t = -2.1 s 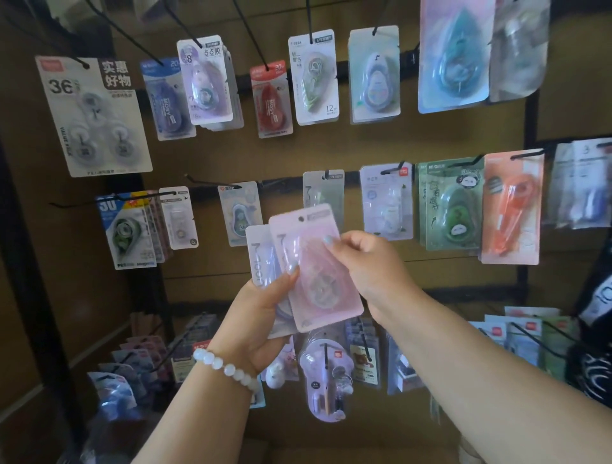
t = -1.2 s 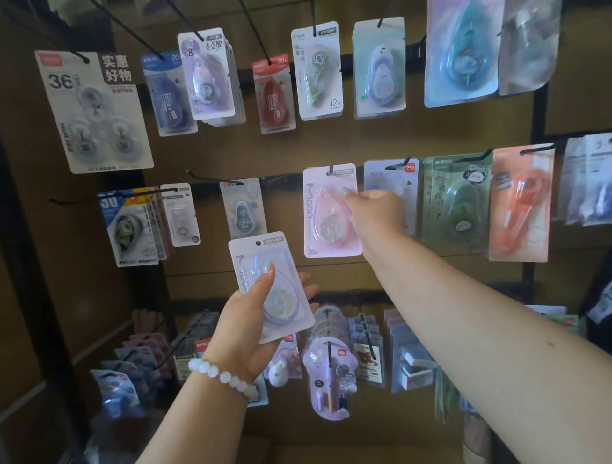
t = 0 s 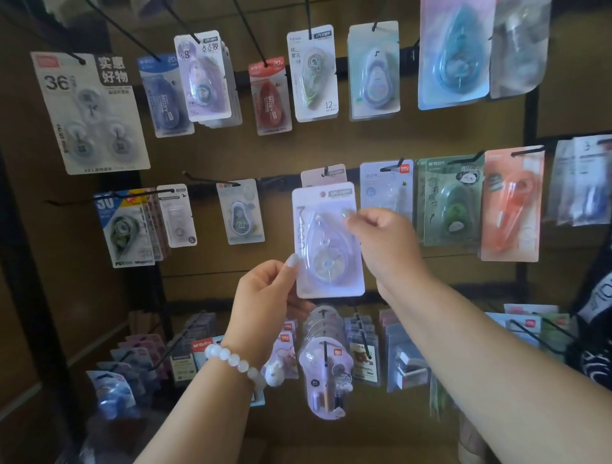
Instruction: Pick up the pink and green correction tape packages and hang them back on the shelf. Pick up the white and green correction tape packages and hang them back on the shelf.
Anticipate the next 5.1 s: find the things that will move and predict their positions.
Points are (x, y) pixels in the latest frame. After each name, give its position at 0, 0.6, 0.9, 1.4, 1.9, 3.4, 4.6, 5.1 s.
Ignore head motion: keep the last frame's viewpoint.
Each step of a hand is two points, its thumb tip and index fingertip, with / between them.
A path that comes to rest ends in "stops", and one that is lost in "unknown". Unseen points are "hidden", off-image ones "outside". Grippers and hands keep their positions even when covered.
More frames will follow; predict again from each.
lavender Moon correction tape package: (328, 241) (331, 216) (325, 210) (325, 208) stops
left hand: (296, 258)/(303, 282) (280, 273)/(284, 297) (279, 287)/(277, 308) (281, 295)/(274, 318) (279, 382)/(277, 404) outside outside outside
right hand: (344, 209)/(348, 233) (345, 188)/(351, 209) (342, 185)/(342, 205) (341, 197)/(346, 223) (308, 366)/(313, 380) outside outside outside

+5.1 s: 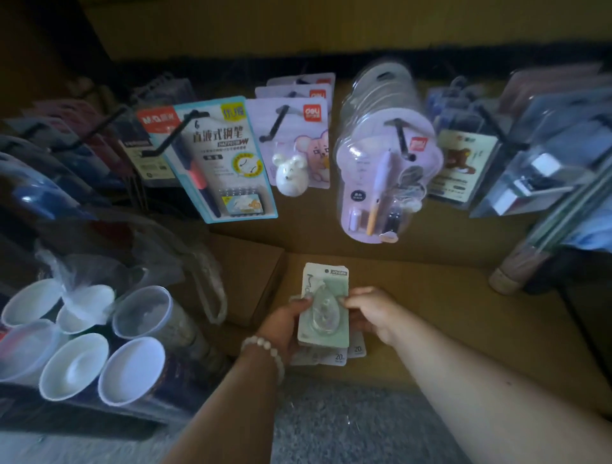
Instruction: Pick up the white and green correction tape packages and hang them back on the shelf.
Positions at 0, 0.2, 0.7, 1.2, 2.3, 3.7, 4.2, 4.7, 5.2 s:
green Moon correction tape package: (324, 305) (341, 308) (384, 333) (408, 291) hidden hidden hidden hidden hidden
pale purple Moon correction tape package: hidden (311, 301) (331, 319) (316, 255) outside hidden hidden outside outside
left hand: (314, 302)/(327, 303) (333, 302)/(332, 307) (377, 357)/(375, 331) (335, 282)/(350, 252) unknown
right hand: (333, 303)/(333, 303) (349, 295)/(345, 303) (394, 312)/(392, 318) (430, 269)/(444, 289) unknown

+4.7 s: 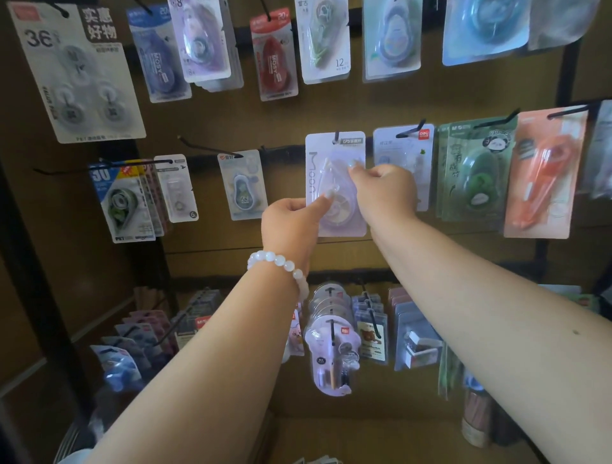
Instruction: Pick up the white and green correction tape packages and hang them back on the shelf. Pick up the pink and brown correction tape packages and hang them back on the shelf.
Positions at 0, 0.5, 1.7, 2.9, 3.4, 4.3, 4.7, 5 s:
left hand: (330, 188)/(321, 204) (327, 188)/(316, 210) (308, 440)/(301, 449) outside outside outside outside outside
right hand: (355, 156)/(354, 181) (352, 161)/(356, 180) (343, 435)/(354, 449) outside outside outside outside outside

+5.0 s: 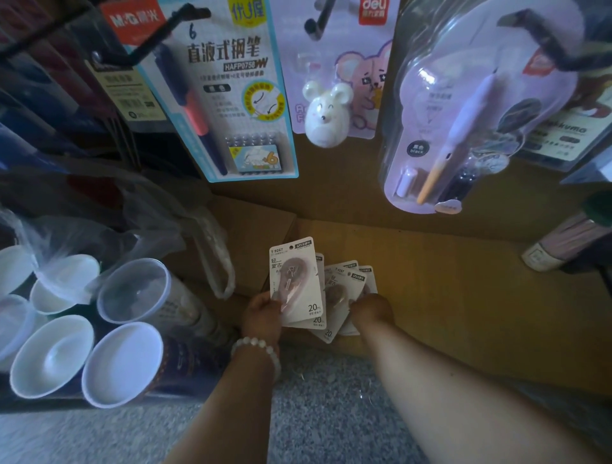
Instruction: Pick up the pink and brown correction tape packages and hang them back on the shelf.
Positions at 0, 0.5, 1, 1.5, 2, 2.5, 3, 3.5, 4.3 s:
pink correction tape on white card: (295, 280) (334, 274) (414, 307) outside hidden hidden hidden hidden hidden
brown correction tape on white card: (319, 298) (352, 322) (397, 372) (493, 385) outside hidden hidden hidden hidden
beige correction tape on white card: (339, 301) (391, 282) (493, 329) outside hidden hidden hidden hidden hidden
left hand: (279, 297)/(283, 293) (308, 293)/(315, 287) (377, 308)/(371, 300) (611, 285)/(601, 297) unknown
right hand: (351, 298)/(358, 289) (417, 270)/(414, 278) (517, 318)/(517, 329) outside unknown

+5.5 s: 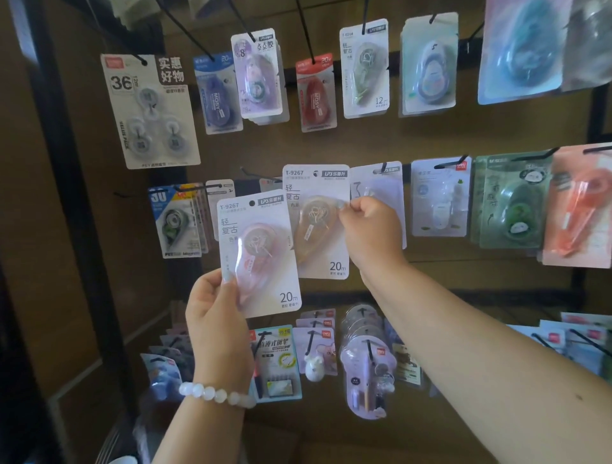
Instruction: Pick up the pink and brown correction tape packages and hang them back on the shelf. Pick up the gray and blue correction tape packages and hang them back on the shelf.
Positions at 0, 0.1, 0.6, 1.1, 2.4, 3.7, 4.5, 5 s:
pink correction tape on white card: (258, 255) (259, 255) (261, 262) (278, 257) (318, 216) stops
brown correction tape on white card: (317, 222) (317, 226) (316, 214) (324, 208) hidden hidden hidden hidden
left hand: (234, 274)/(241, 268) (234, 276)/(240, 268) (235, 280)/(241, 273) (252, 274)/(258, 272) (292, 232)/(297, 240) (311, 282)/(312, 291) outside outside
right hand: (344, 199)/(337, 212) (344, 202)/(339, 217) (341, 204)/(339, 206) (324, 219)/(324, 219) (326, 223)/(337, 222) (341, 253)/(340, 268) (373, 452)/outside outside

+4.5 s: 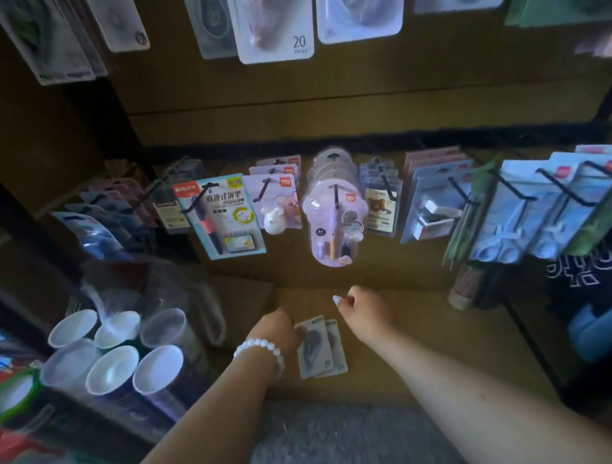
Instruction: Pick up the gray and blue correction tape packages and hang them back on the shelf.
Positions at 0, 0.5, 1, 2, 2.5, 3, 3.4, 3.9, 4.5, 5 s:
blue correction tape on white card: (315, 347) (315, 347) (313, 340) (321, 318) (352, 314) (395, 315) (421, 255) (367, 122) outside outside
pink correction tape on white card: (336, 348) (336, 348) (331, 333) (338, 311) (356, 354) (370, 307) (381, 251) (282, 113) (137, 65) (122, 72)
left hand: (300, 325)/(289, 323) (310, 339)/(307, 335) (321, 350)/(316, 346) (327, 315)/(320, 334) (356, 318)/(347, 325) (402, 329)/(385, 308) (417, 276)/(405, 248) (321, 132)/(323, 130) (160, 42)/(166, 49) (151, 51)/(157, 63)
right hand: (336, 293)/(348, 307) (337, 322)/(352, 332) (330, 339)/(336, 349) (331, 328)/(333, 327) (363, 302)/(369, 308) (412, 309)/(409, 310) (436, 239)/(428, 245) (385, 107)/(395, 118) outside outside

